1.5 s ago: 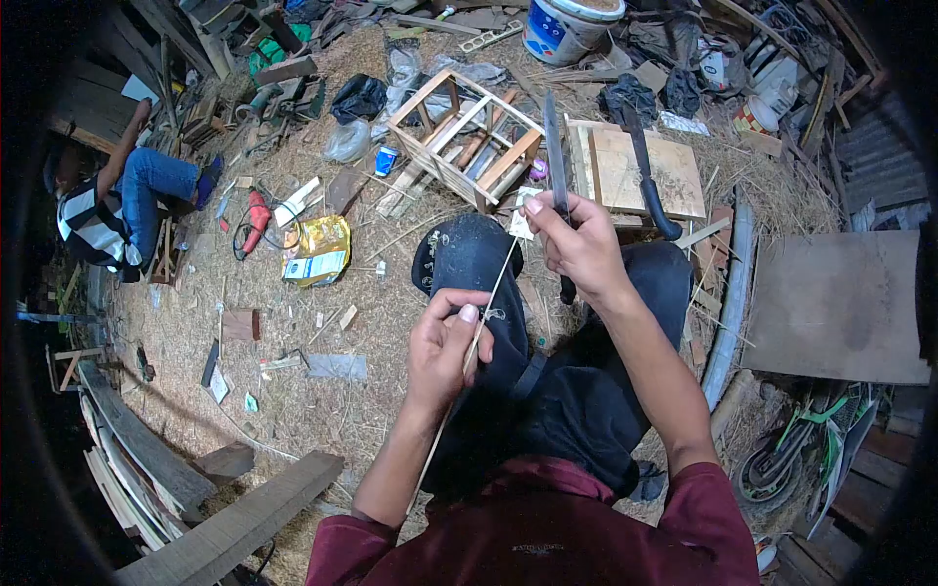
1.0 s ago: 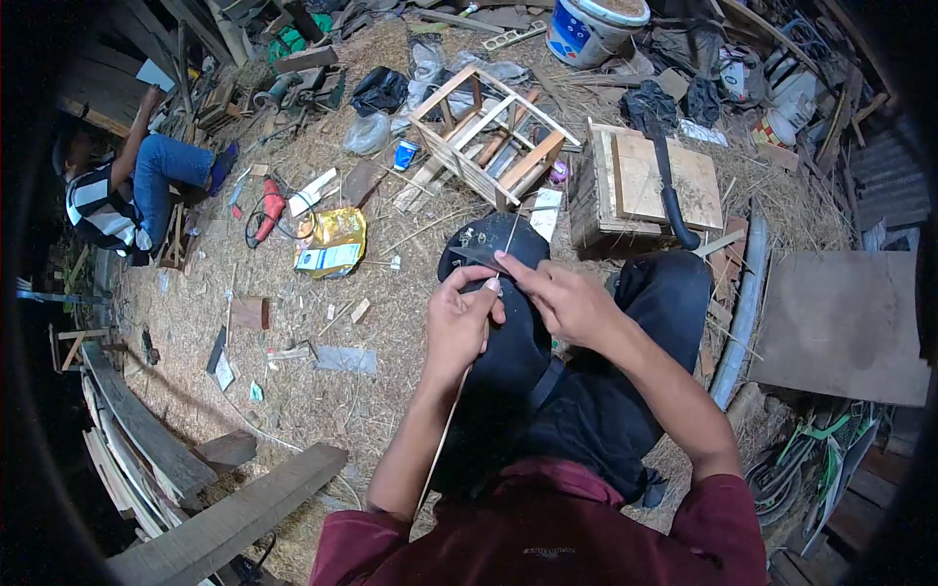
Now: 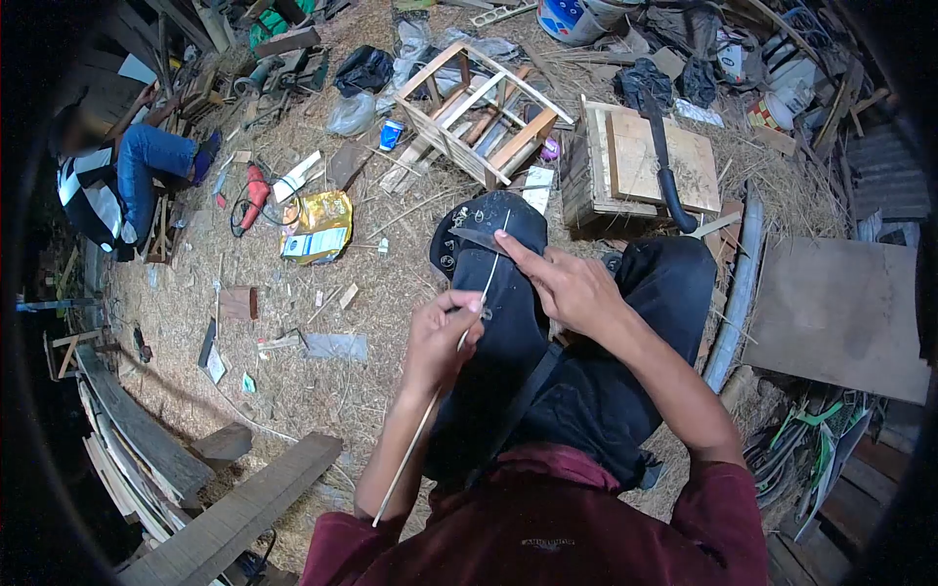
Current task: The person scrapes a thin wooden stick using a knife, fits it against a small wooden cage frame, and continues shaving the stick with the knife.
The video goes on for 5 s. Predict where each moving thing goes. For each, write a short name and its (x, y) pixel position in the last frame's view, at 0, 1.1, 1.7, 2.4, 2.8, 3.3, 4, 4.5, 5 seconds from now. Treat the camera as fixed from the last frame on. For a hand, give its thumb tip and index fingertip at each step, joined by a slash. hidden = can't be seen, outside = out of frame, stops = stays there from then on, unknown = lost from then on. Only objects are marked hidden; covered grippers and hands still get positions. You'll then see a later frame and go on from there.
thin wooden stick: (456, 355) (484, 349) (508, 272) (519, 168) (512, 123) (535, 131) (520, 202) stops
black-handled knife: (516, 252) (590, 195) (624, 189) (571, 207) (596, 190) (667, 156) (530, 270) (539, 255) (528, 247)
left hand: (477, 297)/(481, 297) (511, 286)/(512, 281) (510, 234)/(521, 231) (495, 116)/(501, 109) (419, 56)/(430, 57) (404, 55)/(402, 30) (507, 237)/(521, 253) (507, 262)/(517, 277) (498, 260)/(511, 280)
right hand: (535, 278)/(502, 237) (558, 191)/(560, 202) (599, 174)/(581, 182) (529, 226)/(534, 221) (575, 195)/(582, 186) (660, 172)/(667, 167) (546, 288)/(533, 251) (553, 272)/(538, 240) (541, 263)/(527, 231)

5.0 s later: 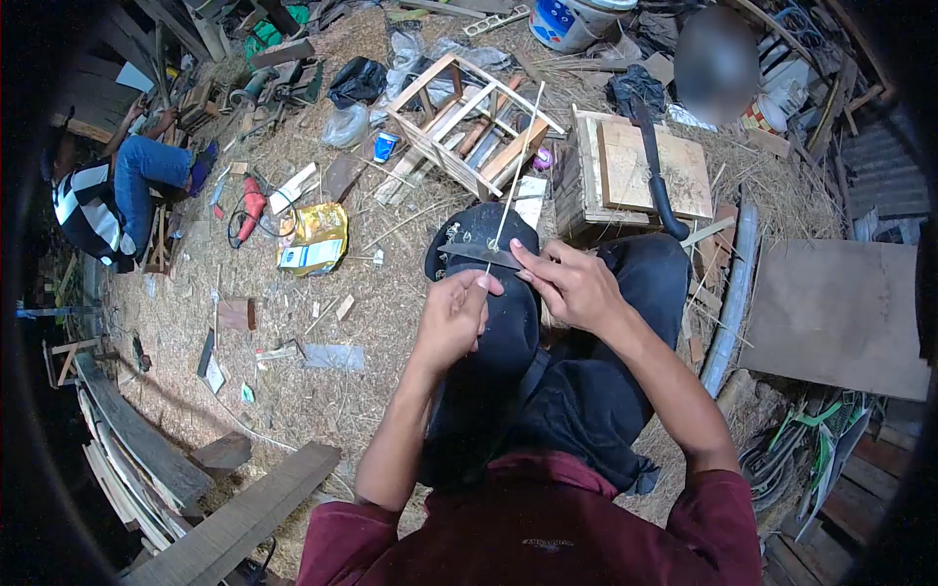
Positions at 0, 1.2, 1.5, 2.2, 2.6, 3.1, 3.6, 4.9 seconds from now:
thin wooden stick: (506, 215) (476, 254) (467, 261) (464, 297) (426, 298) (496, 298) (474, 230) (477, 217)
black-handled knife: (516, 262) (514, 243) (507, 269) (509, 270) (574, 180) (545, 187) (500, 262) (490, 286)
left hand: (486, 276)/(499, 295) (470, 326)/(482, 339) (463, 310)/(478, 327) (466, 325)/(476, 341) (422, 308)/(439, 324) (494, 306)/(511, 318) (462, 296)/(481, 305) (459, 313)/(469, 329)
right hand: (529, 278)/(514, 247) (528, 260)/(517, 231) (520, 283)/(506, 255) (522, 282)/(511, 257) (568, 195)/(576, 164) (511, 193)/(512, 193) (515, 279)/(495, 243) (528, 300)/(481, 278)

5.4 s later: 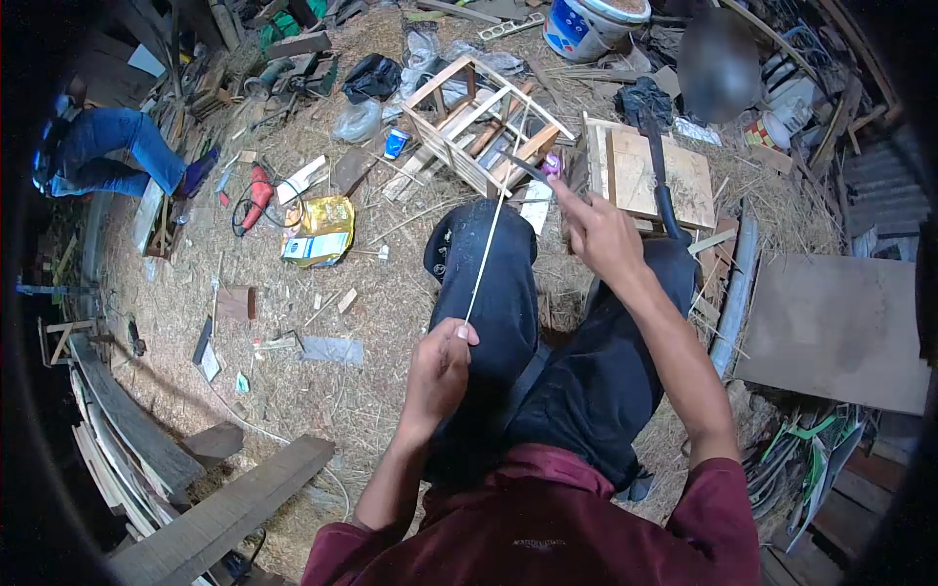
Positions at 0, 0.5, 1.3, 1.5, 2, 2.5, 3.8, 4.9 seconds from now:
thin wooden stick: (491, 234) (486, 230) (494, 217) (492, 222) (490, 246) (488, 223) (495, 215) (503, 223)
black-handled knife: (553, 185) (542, 228) (496, 297) (504, 266) (578, 153) (496, 265) (497, 277) (494, 307)
left hand: (461, 328)/(470, 345) (468, 320)/(481, 335) (471, 311)/(480, 328) (468, 320)/(475, 337) (457, 339)/(463, 354) (464, 308)/(480, 319) (472, 305)/(482, 320) (467, 313)/(474, 325)
right hand: (575, 216)/(552, 180) (540, 252)/(532, 212) (534, 305)/(488, 285) (537, 280)/(494, 260) (588, 170)/(578, 149) (514, 292)/(490, 257) (531, 292)/(488, 276) (526, 317)/(485, 295)

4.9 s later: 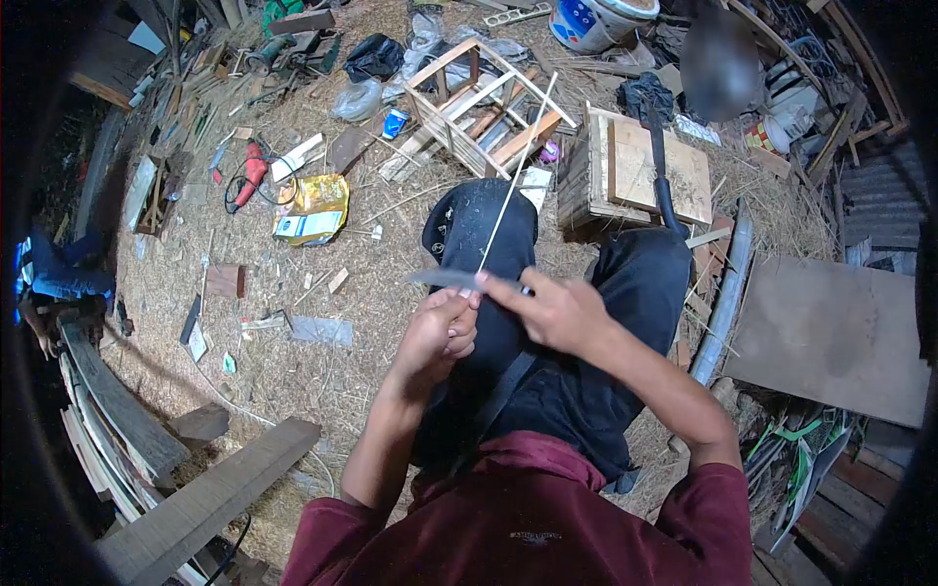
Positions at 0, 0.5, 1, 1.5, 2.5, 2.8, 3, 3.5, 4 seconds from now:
thin wooden stick: (507, 201) (504, 200) (500, 191) (499, 193) (493, 227) (498, 208) (484, 200) (508, 189) (502, 201)
black-handled knife: (494, 286) (522, 228) (492, 270) (490, 264) (588, 133) (636, 120) (540, 176) (520, 237) (530, 212)
left hand: (466, 290)/(473, 303) (464, 293)/(469, 305) (462, 288)/(469, 291) (460, 288)/(470, 300) (444, 315)/(454, 323) (447, 320)/(456, 329) (462, 291)/(473, 304) (472, 278)/(481, 293) (469, 275)/(476, 291)
right hand: (525, 297)/(485, 273) (547, 253)/(512, 219) (525, 298)/(482, 263) (523, 282)/(481, 260) (605, 157)/(590, 128) (630, 146)/(623, 119) (553, 206)/(533, 168) (550, 268)/(518, 229) (555, 237)/(524, 200)

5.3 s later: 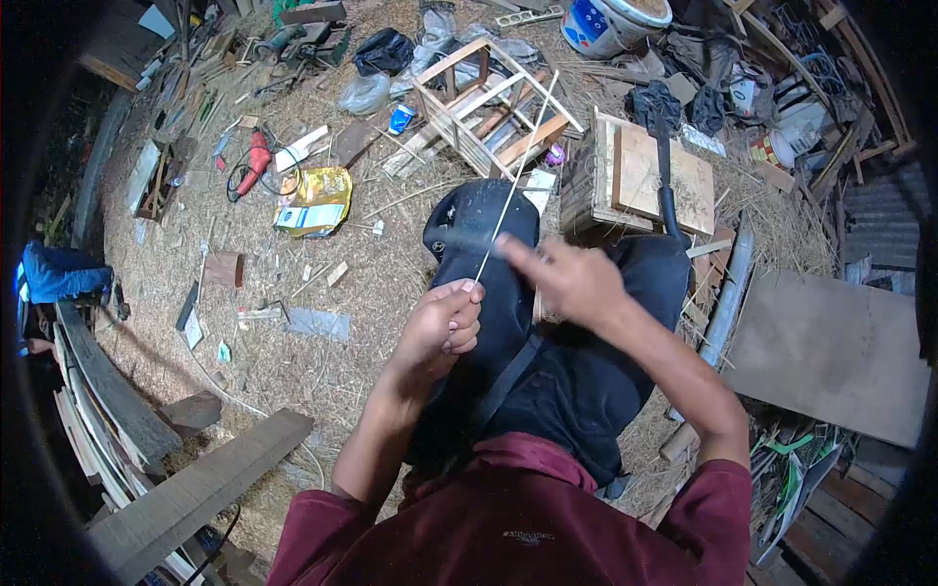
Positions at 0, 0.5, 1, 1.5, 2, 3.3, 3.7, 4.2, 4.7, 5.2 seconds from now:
thin wooden stick: (510, 196) (510, 210) (516, 193) (518, 196) (502, 193) (520, 203) (524, 201) (523, 202) (518, 209) (510, 220)
black-handled knife: (510, 251) (521, 229) (503, 262) (498, 271) (495, 274) (509, 252) (497, 278) (511, 248) (502, 255) (563, 195)
left hand: (472, 288)/(475, 301) (475, 287)/(490, 304) (477, 283)/(490, 304) (472, 285)/(480, 305) (473, 284)/(490, 303) (474, 290)/(480, 294) (478, 290)/(483, 295) (474, 290)/(481, 293) (471, 289)/(481, 293) (462, 304)/(473, 311)
right hand: (537, 272)/(502, 245) (540, 258)/(523, 217) (531, 288)/(494, 255) (535, 280)/(493, 253) (525, 303)/(481, 270) (530, 286)/(503, 247) (522, 304)/(486, 271) (532, 285)/(503, 247) (527, 286)/(496, 250) (567, 230)/(561, 186)

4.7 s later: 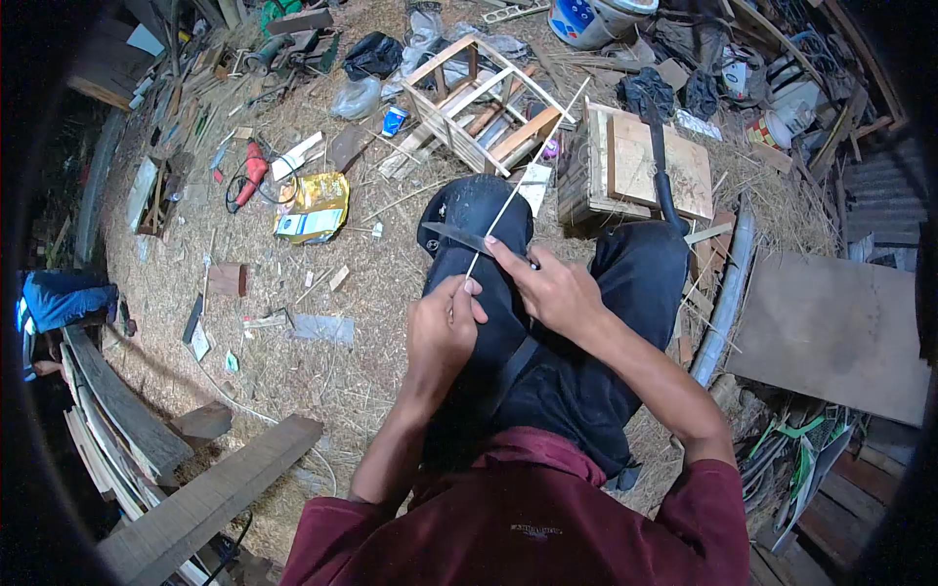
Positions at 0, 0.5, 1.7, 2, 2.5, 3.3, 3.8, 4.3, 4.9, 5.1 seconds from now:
thin wooden stick: (509, 202) (501, 214) (508, 182) (520, 183) (504, 243) (499, 241) (503, 195) (503, 234) (493, 202) (507, 201)
black-handled knife: (495, 249) (553, 185) (520, 246) (519, 247) (529, 245) (521, 264) (516, 253) (522, 257) (565, 210) (521, 252)
left hand: (466, 284)/(476, 288) (458, 300)/(469, 306) (484, 248)/(492, 262) (490, 254)/(495, 267) (462, 329)/(469, 337) (459, 327)/(469, 343) (478, 260)/(491, 275) (471, 310)/(476, 330) (466, 268)/(482, 277) (480, 257)/(498, 268)
right hand: (522, 279)/(488, 244) (560, 220)/(551, 177) (531, 230)/(537, 248) (531, 233)/(542, 248) (541, 233)/(550, 247) (535, 249)/(545, 260) (528, 240)/(540, 255) (536, 244)/(547, 256) (558, 216)/(566, 225) (528, 267)/(542, 253)

